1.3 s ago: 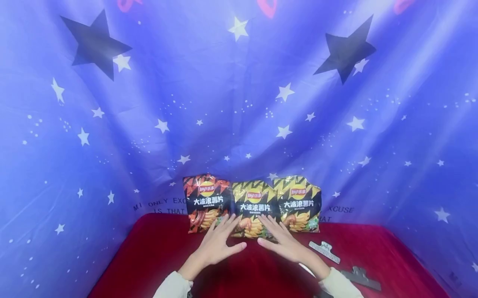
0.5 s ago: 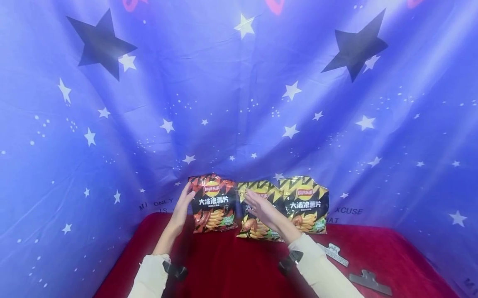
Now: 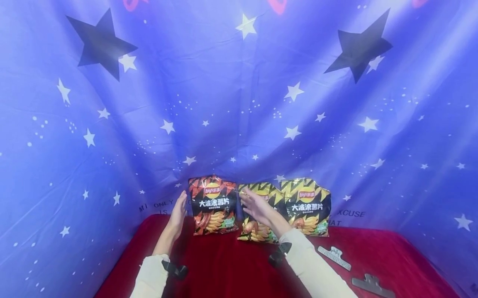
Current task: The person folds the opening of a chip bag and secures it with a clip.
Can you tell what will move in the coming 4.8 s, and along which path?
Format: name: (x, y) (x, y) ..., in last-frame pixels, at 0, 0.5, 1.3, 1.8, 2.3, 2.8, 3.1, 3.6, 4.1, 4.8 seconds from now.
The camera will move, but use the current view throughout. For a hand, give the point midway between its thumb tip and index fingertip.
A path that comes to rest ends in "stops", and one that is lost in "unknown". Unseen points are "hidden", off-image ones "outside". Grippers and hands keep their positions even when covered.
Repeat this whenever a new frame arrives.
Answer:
red and black Lay's chip bag: (214, 205) (214, 205) (210, 204) (214, 199) (227, 196) (249, 213) (255, 222) (259, 232) stops
left hand: (190, 194) (191, 198) (195, 199) (199, 192) (209, 188) (229, 205) (236, 214) (241, 223) stops
right hand: (251, 190) (243, 195) (239, 202) (244, 196) (259, 191) (281, 211) (288, 221) (293, 231) stops

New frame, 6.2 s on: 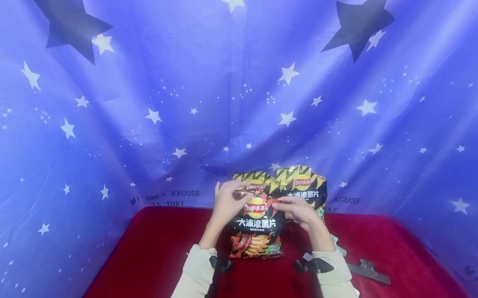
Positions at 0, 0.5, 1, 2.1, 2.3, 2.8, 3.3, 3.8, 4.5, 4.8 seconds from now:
left hand: (256, 190) (269, 196) (271, 198) (264, 197) (263, 197) (260, 199) (257, 201) (256, 202) (257, 204) (263, 205)
right hand: (278, 205) (277, 206) (277, 208) (276, 207) (276, 208) (280, 211) (281, 214) (283, 216) (282, 221) (280, 221)

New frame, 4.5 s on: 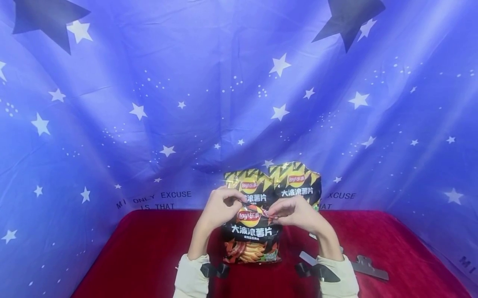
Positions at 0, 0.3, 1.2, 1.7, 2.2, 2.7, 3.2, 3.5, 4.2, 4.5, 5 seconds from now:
right hand: (277, 219) (275, 219) (268, 214) (273, 218) (271, 217) (272, 218) (274, 207) (291, 200) (336, 230) (338, 235) (336, 236)

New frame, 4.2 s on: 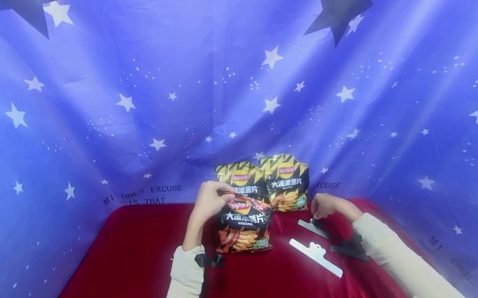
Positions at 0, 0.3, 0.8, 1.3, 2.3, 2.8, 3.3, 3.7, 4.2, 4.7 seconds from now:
black bag clip: (314, 228) (314, 228) (318, 232) (316, 233) (301, 198) (281, 186) (279, 181) (284, 181) (289, 182) (285, 187)
right hand: (323, 218) (325, 223) (323, 224) (321, 226) (303, 192) (289, 182) (287, 180) (289, 181) (291, 181) (285, 185)

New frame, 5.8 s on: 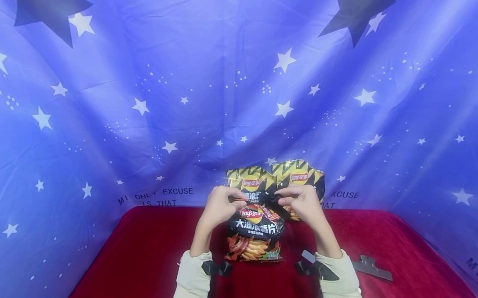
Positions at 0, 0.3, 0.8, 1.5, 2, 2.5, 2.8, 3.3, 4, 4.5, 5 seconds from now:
black bag clip: (273, 203) (272, 203) (270, 204) (268, 206) (265, 206) stops
right hand: (284, 198) (283, 198) (281, 199) (277, 200) (275, 201) (273, 202) stops

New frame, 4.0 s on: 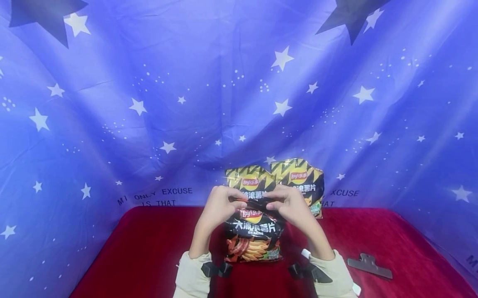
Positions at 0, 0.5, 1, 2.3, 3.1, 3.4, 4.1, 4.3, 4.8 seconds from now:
red and black Lay's chip bag: (254, 230) (255, 231) (254, 230) (253, 227) (254, 225) (254, 223) (234, 198) (222, 191) (211, 189)
black bag clip: (261, 204) (261, 204) (261, 204) (264, 201) (266, 200) (267, 198) (249, 175) (237, 169) (225, 167)
left hand: (253, 203) (253, 203) (253, 201) (235, 196) (231, 213) (232, 210) (209, 178) (196, 173) (185, 170)
right hand: (271, 201) (271, 202) (269, 200) (280, 213) (283, 210) (283, 209) (266, 186) (254, 179) (240, 175)

